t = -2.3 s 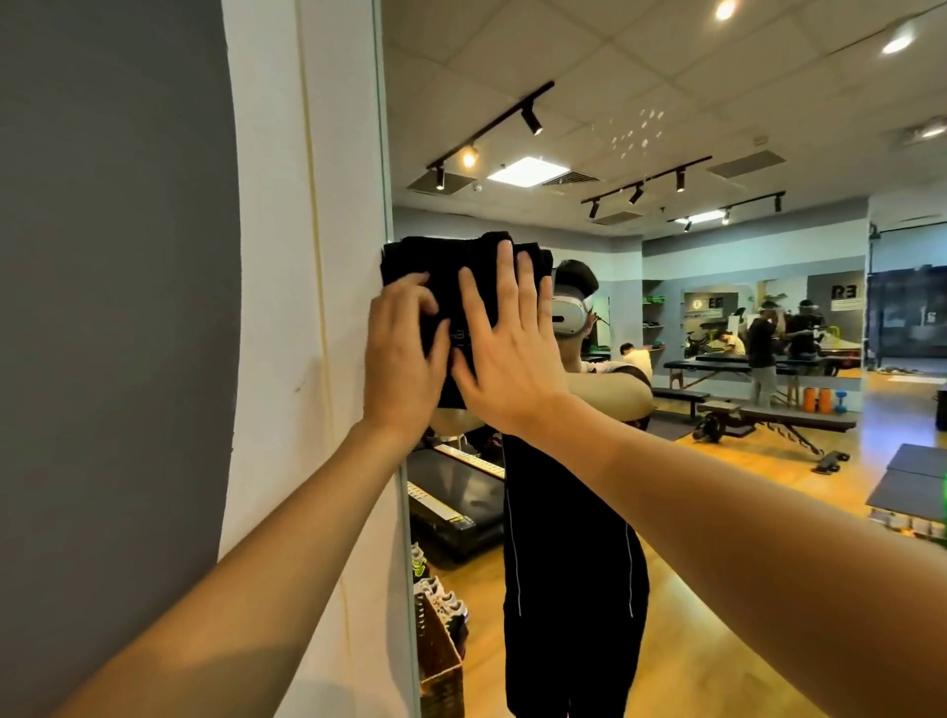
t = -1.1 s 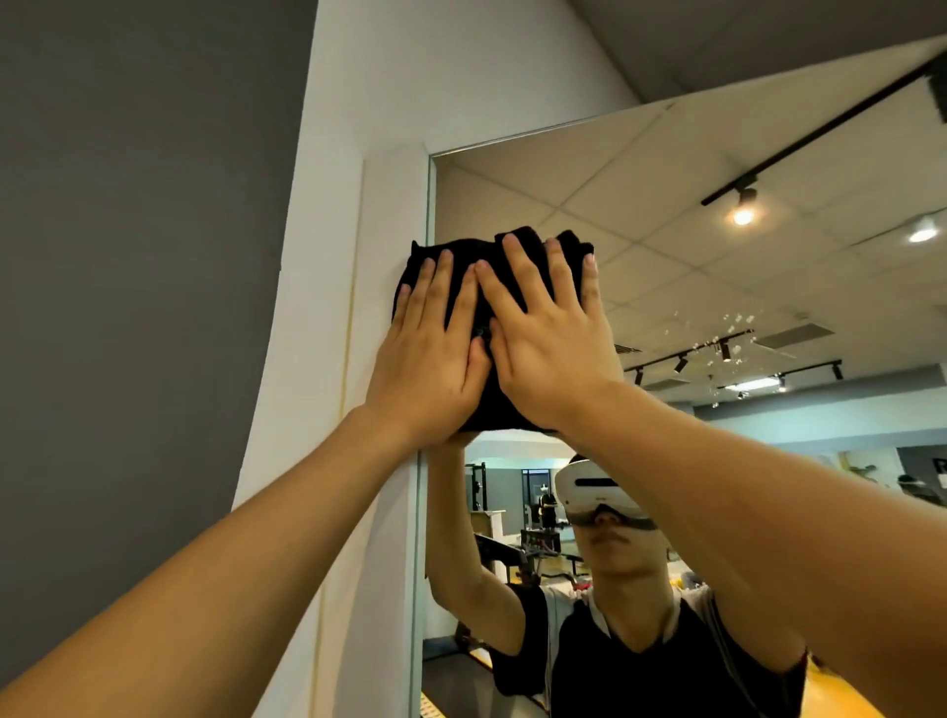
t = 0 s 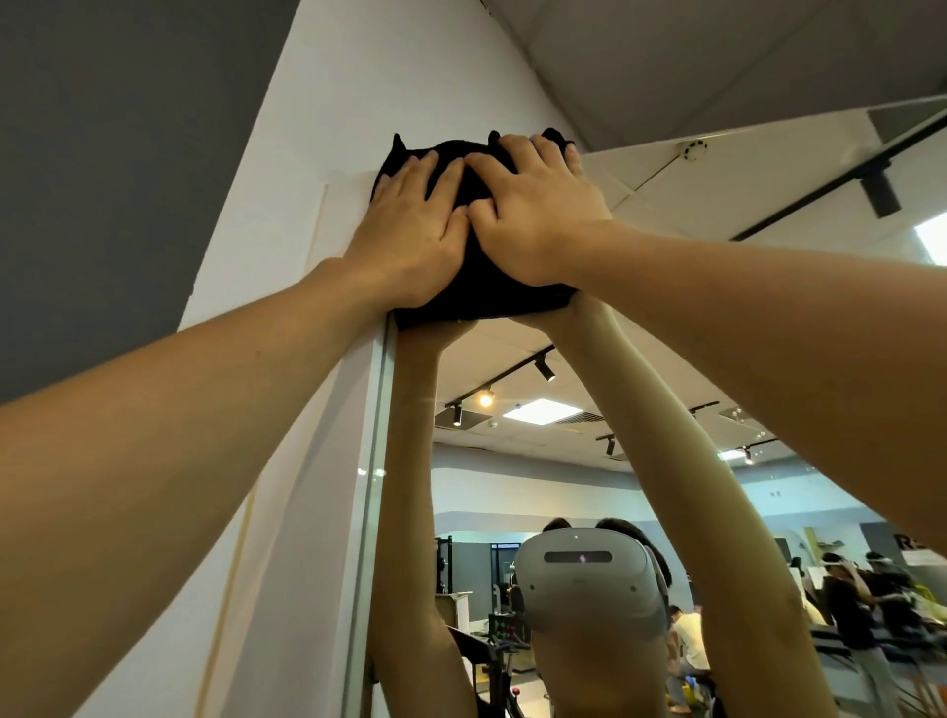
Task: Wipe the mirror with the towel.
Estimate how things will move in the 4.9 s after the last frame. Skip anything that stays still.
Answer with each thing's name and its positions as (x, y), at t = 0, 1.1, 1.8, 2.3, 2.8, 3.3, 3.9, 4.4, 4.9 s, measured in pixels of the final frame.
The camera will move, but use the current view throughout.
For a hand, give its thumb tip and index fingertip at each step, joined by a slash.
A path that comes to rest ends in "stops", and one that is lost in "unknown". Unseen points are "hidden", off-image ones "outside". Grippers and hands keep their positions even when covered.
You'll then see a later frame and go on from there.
black folded towel: (475, 227) (738, 191) outside outside outside outside outside (881, 310) (602, 328)
left hand: (461, 203)/(455, 161) (739, 163)/(718, 113) outside outside outside outside outside (864, 337)/(828, 242) (576, 350)/(567, 265)
right hand: (475, 196)/(472, 158) (772, 154)/(744, 112) outside outside outside outside outside (909, 313)/(869, 224) (603, 332)/(607, 248)

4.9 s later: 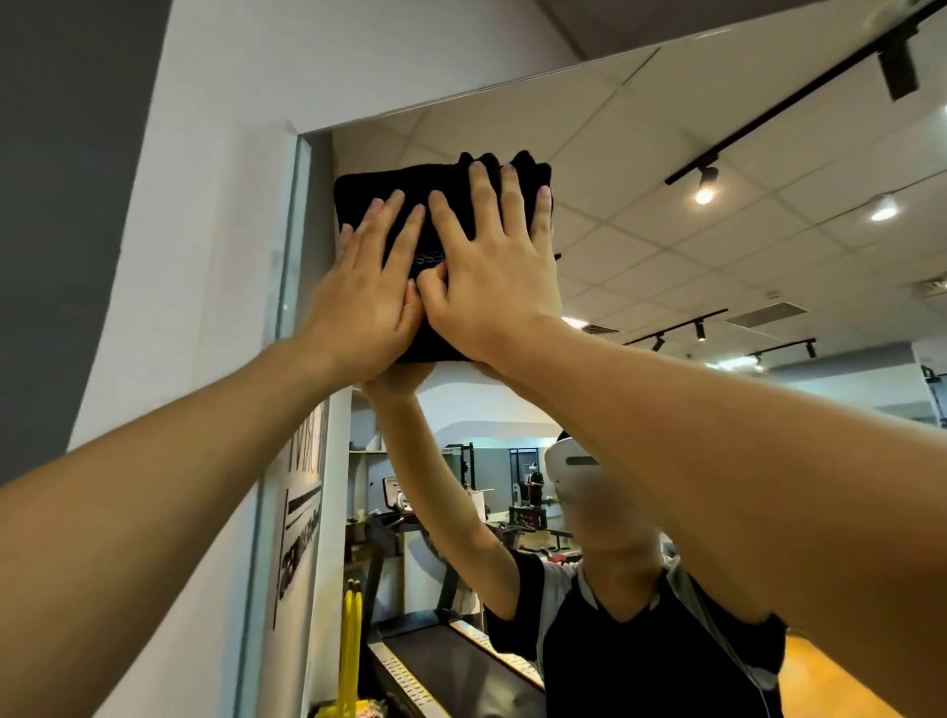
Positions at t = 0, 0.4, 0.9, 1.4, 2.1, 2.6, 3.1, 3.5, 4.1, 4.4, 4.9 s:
black folded towel: (441, 258) (339, 284) (335, 335) (368, 349) (635, 327) outside outside outside outside outside (906, 442)
left hand: (419, 276)/(414, 205) (317, 301)/(311, 238) (313, 363)/(308, 291) (353, 381)/(346, 302) (646, 366)/(618, 272) outside outside outside outside outside (866, 513)/(831, 395)
right hand: (431, 262)/(444, 189) (323, 290)/(342, 222) (320, 352)/(345, 273) (358, 374)/(378, 286) (656, 360)/(655, 264) outside outside outside outside outside (921, 505)/(897, 366)

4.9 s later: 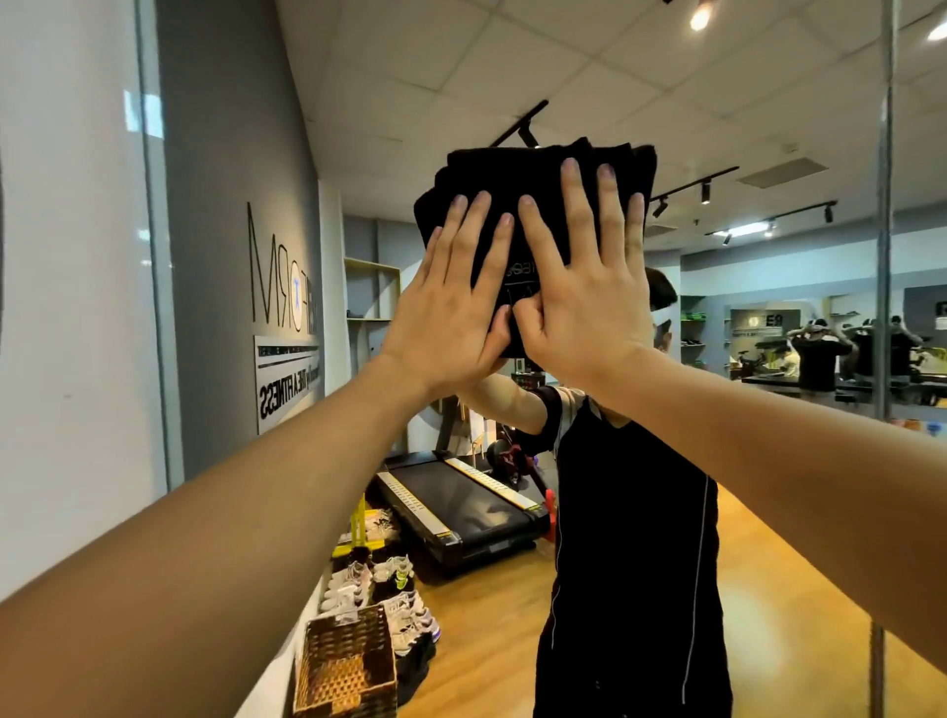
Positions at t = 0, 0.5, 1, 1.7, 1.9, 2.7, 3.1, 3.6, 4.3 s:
black folded towel: (534, 249) (336, 262) (214, 275) (199, 326) (202, 359) (236, 377) (330, 376) (534, 379) (820, 386)
left hand: (507, 299)/(498, 217) (315, 303)/(301, 232) (197, 313)/(181, 249) (181, 370)/(167, 307) (181, 402)/(174, 341) (243, 423)/(229, 358) (344, 434)/(327, 361) (550, 449)/(528, 362) (834, 469)/(815, 366)
right hand: (524, 288)/(536, 192) (318, 298)/(329, 215) (195, 310)/(201, 235) (177, 366)/(187, 294) (181, 402)/(190, 330) (243, 419)/(234, 346) (354, 427)/(339, 346) (573, 433)/(556, 347) (878, 446)/(868, 348)

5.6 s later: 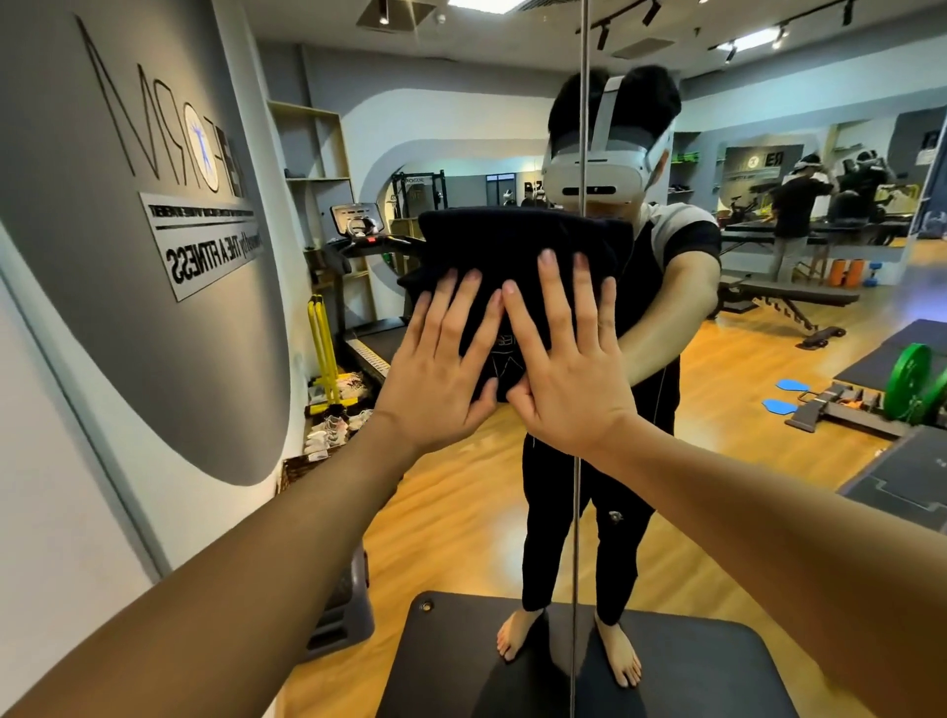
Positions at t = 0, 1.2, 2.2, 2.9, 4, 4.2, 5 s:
black folded towel: (518, 302) (225, 330) (85, 342) (108, 395) (215, 422) (269, 424) (488, 435)
left hand: (497, 370)/(491, 293) (211, 384)/(196, 322) (67, 396)/(53, 342) (87, 445)/(88, 401) (210, 483)/(207, 427) (257, 487)/(262, 431) (460, 478)/(479, 443)
right hand: (519, 367)/(518, 275) (223, 384)/(202, 311) (70, 395)/(52, 334) (108, 457)/(83, 396) (225, 468)/(211, 417) (286, 475)/(271, 421) (525, 498)/(504, 434)

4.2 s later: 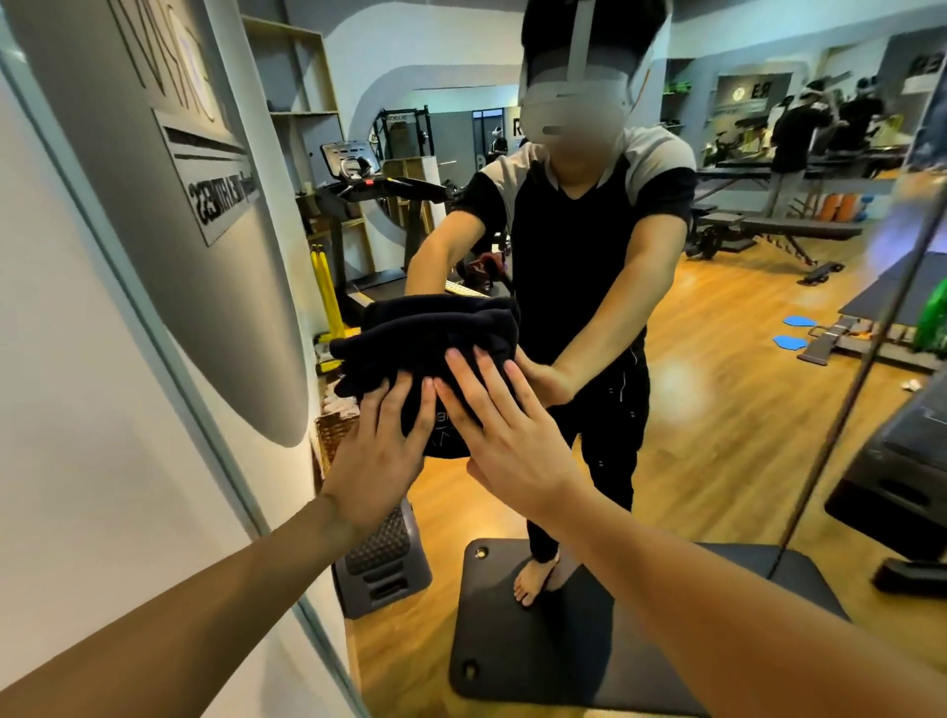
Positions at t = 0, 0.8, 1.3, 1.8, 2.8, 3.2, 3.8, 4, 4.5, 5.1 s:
black folded towel: (429, 373) (741, 368) (751, 402) (749, 432) (619, 489) (505, 487) (336, 481) (297, 481) (281, 485) (303, 525)
left hand: (407, 447)/(417, 381) (720, 421)/(726, 379) (720, 480)/(745, 412) (722, 456)/(729, 428) (577, 518)/(595, 478) (459, 514)/(476, 480) (299, 509)/(308, 473) (253, 510)/(264, 476) (256, 516)/(254, 481) (279, 562)/(280, 524)
right hand: (469, 431)/(447, 368) (779, 440)/(769, 366) (771, 482)/(775, 411) (764, 476)/(780, 396) (603, 533)/(607, 472) (490, 529)/(485, 474) (335, 523)/(310, 475) (294, 520)/(263, 477) (274, 522)/(249, 485) (303, 565)/(279, 529)

